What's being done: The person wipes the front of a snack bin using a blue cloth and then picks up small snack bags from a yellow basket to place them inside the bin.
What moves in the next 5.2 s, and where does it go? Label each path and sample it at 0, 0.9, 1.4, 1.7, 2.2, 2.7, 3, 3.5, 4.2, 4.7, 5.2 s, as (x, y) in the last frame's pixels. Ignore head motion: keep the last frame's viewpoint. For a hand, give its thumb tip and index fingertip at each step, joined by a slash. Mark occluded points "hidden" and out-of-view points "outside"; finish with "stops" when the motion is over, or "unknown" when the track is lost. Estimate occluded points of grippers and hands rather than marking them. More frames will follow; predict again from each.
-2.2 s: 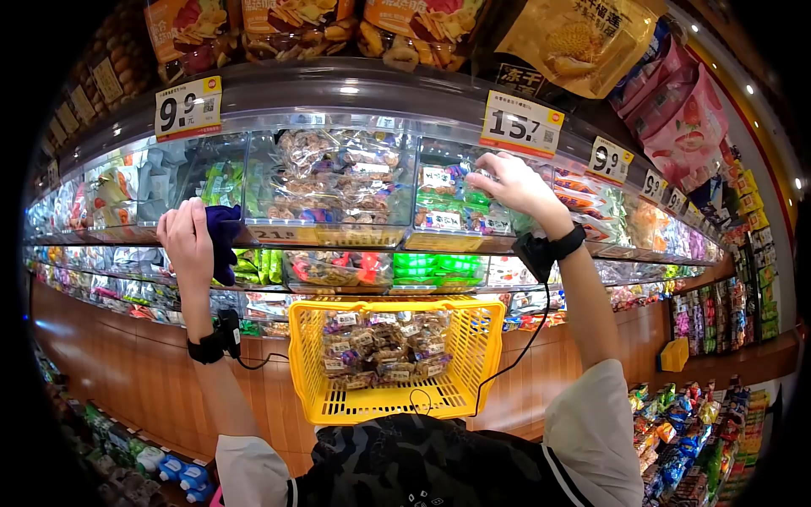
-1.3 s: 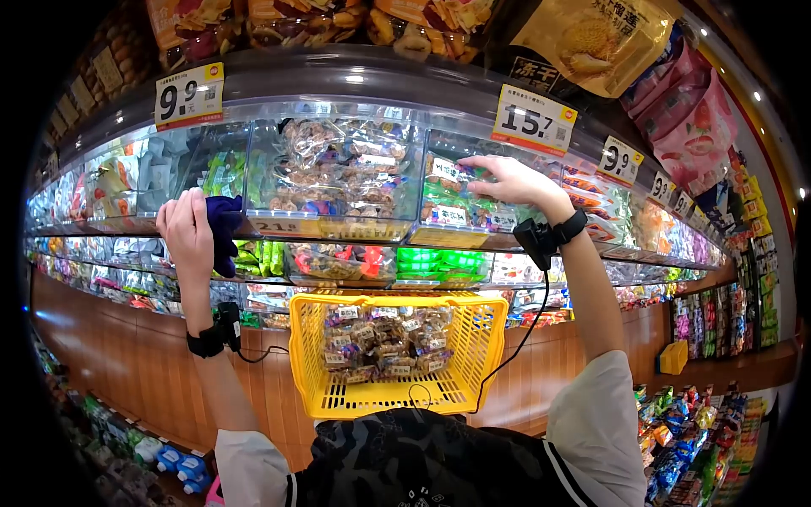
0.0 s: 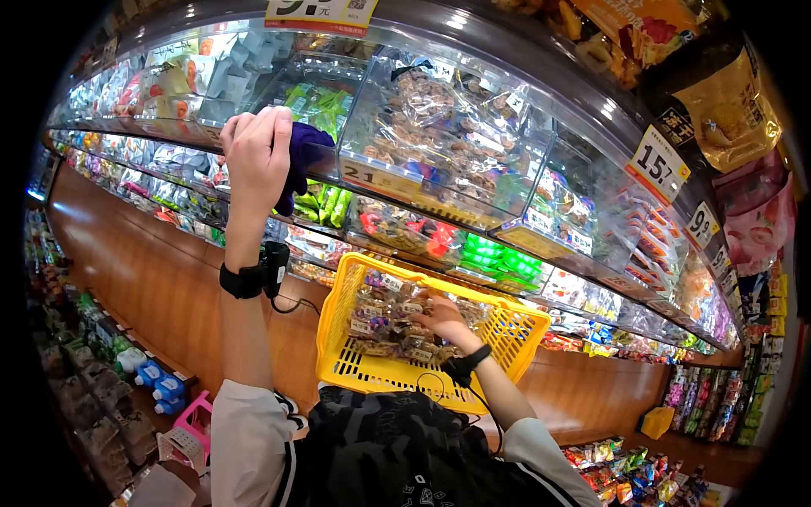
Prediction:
clear snack bag with white label: (416, 308) (443, 313) (427, 330) (426, 340) (438, 344) (452, 344) (460, 342) (475, 328) (508, 312) (579, 170) (547, 154)
left hand: (286, 113)/(287, 116) (305, 165)/(311, 141) (413, 335)/(402, 305) (411, 336)/(402, 313) (444, 354)/(441, 330) (452, 335)/(452, 326) (455, 332)/(461, 325) (467, 311)/(470, 299) (487, 306)/(491, 281) (457, 333)/(469, 309) (380, 319)/(388, 303)
right hand: (411, 314)/(418, 296) (480, 316)/(476, 281) (459, 319)/(453, 312) (460, 330)/(467, 332) (455, 339)/(457, 328) (467, 340)/(465, 329) (478, 335)/(477, 327) (497, 324)/(498, 315) (503, 328)/(540, 282) (572, 183)/(582, 175) (561, 150)/(564, 142)

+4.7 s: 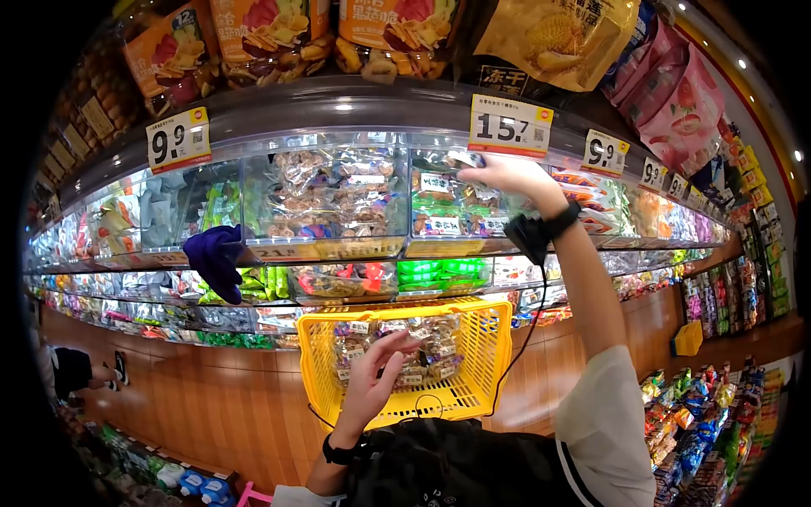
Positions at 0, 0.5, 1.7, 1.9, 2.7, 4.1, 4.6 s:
clear snack bag with white label: (466, 161) (435, 159) stops
clear snack bag with white label: hidden hidden (358, 360) (358, 362) (385, 353) (403, 361) (408, 369)
left hand: (400, 353)/(405, 328) (338, 363)/(342, 347) (357, 368)/(343, 347) (357, 372)/(348, 347) (388, 364)/(380, 351) (399, 362)/(400, 353) (398, 353)/(399, 351)
right hand: (460, 177)/(475, 162) (444, 150)/(449, 140) (414, 386)/(416, 384) (409, 395)/(408, 394) (399, 363)/(398, 354) (423, 349)/(422, 345) (423, 359)/(415, 336)

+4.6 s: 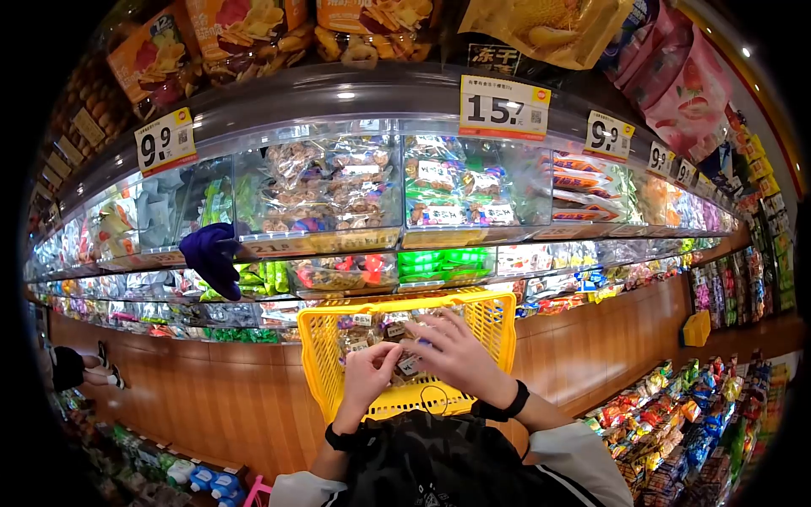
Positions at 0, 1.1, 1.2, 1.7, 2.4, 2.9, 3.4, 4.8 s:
clear snack bag with white label: (408, 363) (467, 141) (465, 145) stops
clear snack bag with white label: hidden hidden hidden (357, 334) (388, 343) (450, 342) (434, 179) (437, 177)
left hand: (398, 347)/(399, 345) (360, 362)/(359, 355) (360, 356)/(355, 348) (361, 330)/(339, 311) (381, 341)/(375, 331) (427, 374)/(425, 361) (383, 366)/(385, 358) (363, 350)/(362, 337)
right hand: (423, 353)/(414, 330) (484, 165)/(461, 146) (486, 163)/(466, 151) (457, 286)/(435, 273) (413, 350)/(407, 340) (436, 364)/(431, 330) (448, 206)/(446, 149) (422, 377)/(417, 369)

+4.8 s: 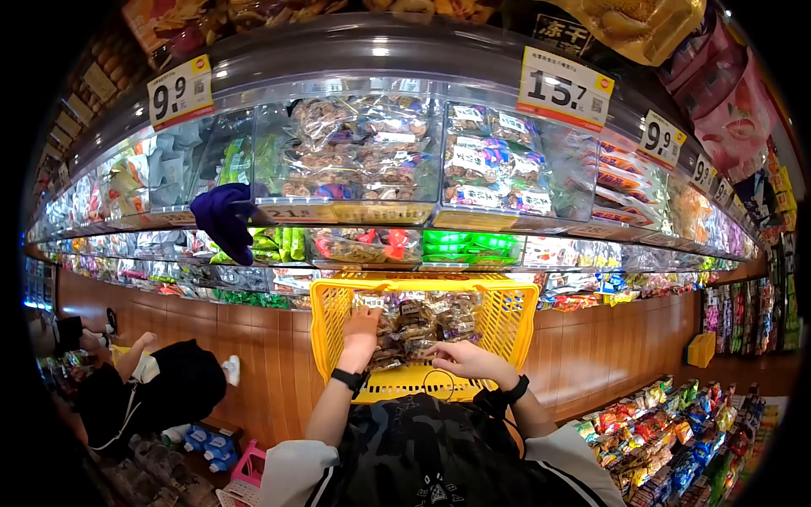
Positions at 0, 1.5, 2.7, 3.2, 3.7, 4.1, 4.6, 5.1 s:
clear snack bag with white label: (369, 308) (530, 173) (525, 184) stops
clear snack bag with white label: hidden hidden (456, 339) (444, 343) (430, 334) (468, 307) (479, 185) (475, 190)
left hand: (374, 326)/(375, 313) (400, 356)/(404, 323) (412, 342)/(407, 324) (435, 343)/(431, 325) (415, 327)/(415, 315) (403, 329)/(408, 314) (383, 330)/(386, 319) (380, 331)/(377, 322)
right hand: (434, 362)/(429, 353) (541, 199)/(522, 161) (465, 349)/(463, 325) (457, 356)/(459, 325) (462, 320)/(456, 317) (512, 293)/(501, 283) (508, 169)/(503, 156) (498, 300)/(481, 293)

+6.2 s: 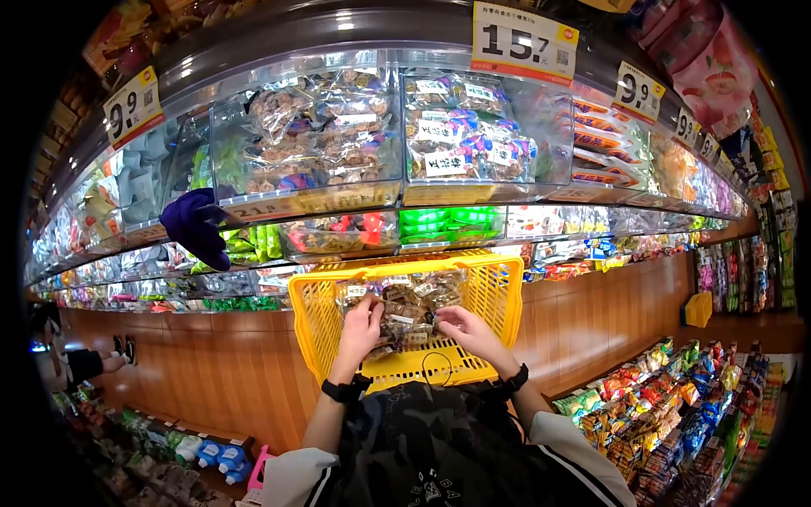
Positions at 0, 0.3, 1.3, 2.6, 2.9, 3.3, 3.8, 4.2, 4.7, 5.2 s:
clear snack bag with white label: (400, 319) (406, 324) (403, 317) (401, 315) (405, 317) (404, 316) (347, 307) (347, 309) (389, 306) (408, 305)
left hand: (381, 301)/(378, 301) (379, 306)/(376, 312) (373, 313)/(369, 317) (368, 308)/(364, 312) (367, 310)/(367, 318) (371, 310)/(369, 318) (317, 302)/(321, 309) (304, 310)/(310, 314) (357, 321)/(351, 326) (386, 327)/(372, 310)
right hand: (441, 321)/(437, 310) (425, 317)/(418, 310) (426, 302)/(431, 305) (422, 301)/(427, 301) (430, 302)/(433, 303) (424, 292)/(417, 297) (514, 277)/(511, 267) (438, 307)/(430, 299) (398, 314)/(394, 308) (423, 295)/(425, 295)

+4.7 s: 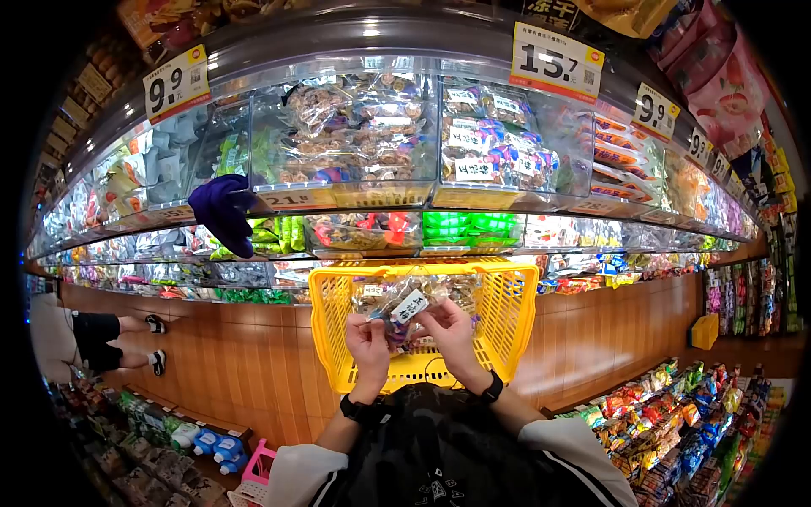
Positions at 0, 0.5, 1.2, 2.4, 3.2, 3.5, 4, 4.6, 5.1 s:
clear snack bag with white label: (407, 305) (424, 306) (417, 311) (437, 300) (531, 168) (537, 169) stops
clear snack bag with white label: hidden hidden hidden hidden hidden (471, 336) (456, 325) (451, 318) (437, 309)
left hand: (377, 316)/(370, 321) (405, 325)/(391, 307) (430, 323)/(410, 310) (425, 328)/(425, 279) (358, 317)/(363, 291) (386, 320)/(390, 306) (422, 336)/(428, 321) (441, 313)/(438, 301) (416, 299)/(417, 294)
right hand: (417, 312)/(413, 306) (442, 296)/(444, 295) (438, 306)/(443, 302) (437, 328)/(448, 276) (540, 165)/(534, 157) (546, 234)/(537, 226) (464, 336)/(457, 319) (464, 325)/(461, 310) (454, 315)/(457, 312)

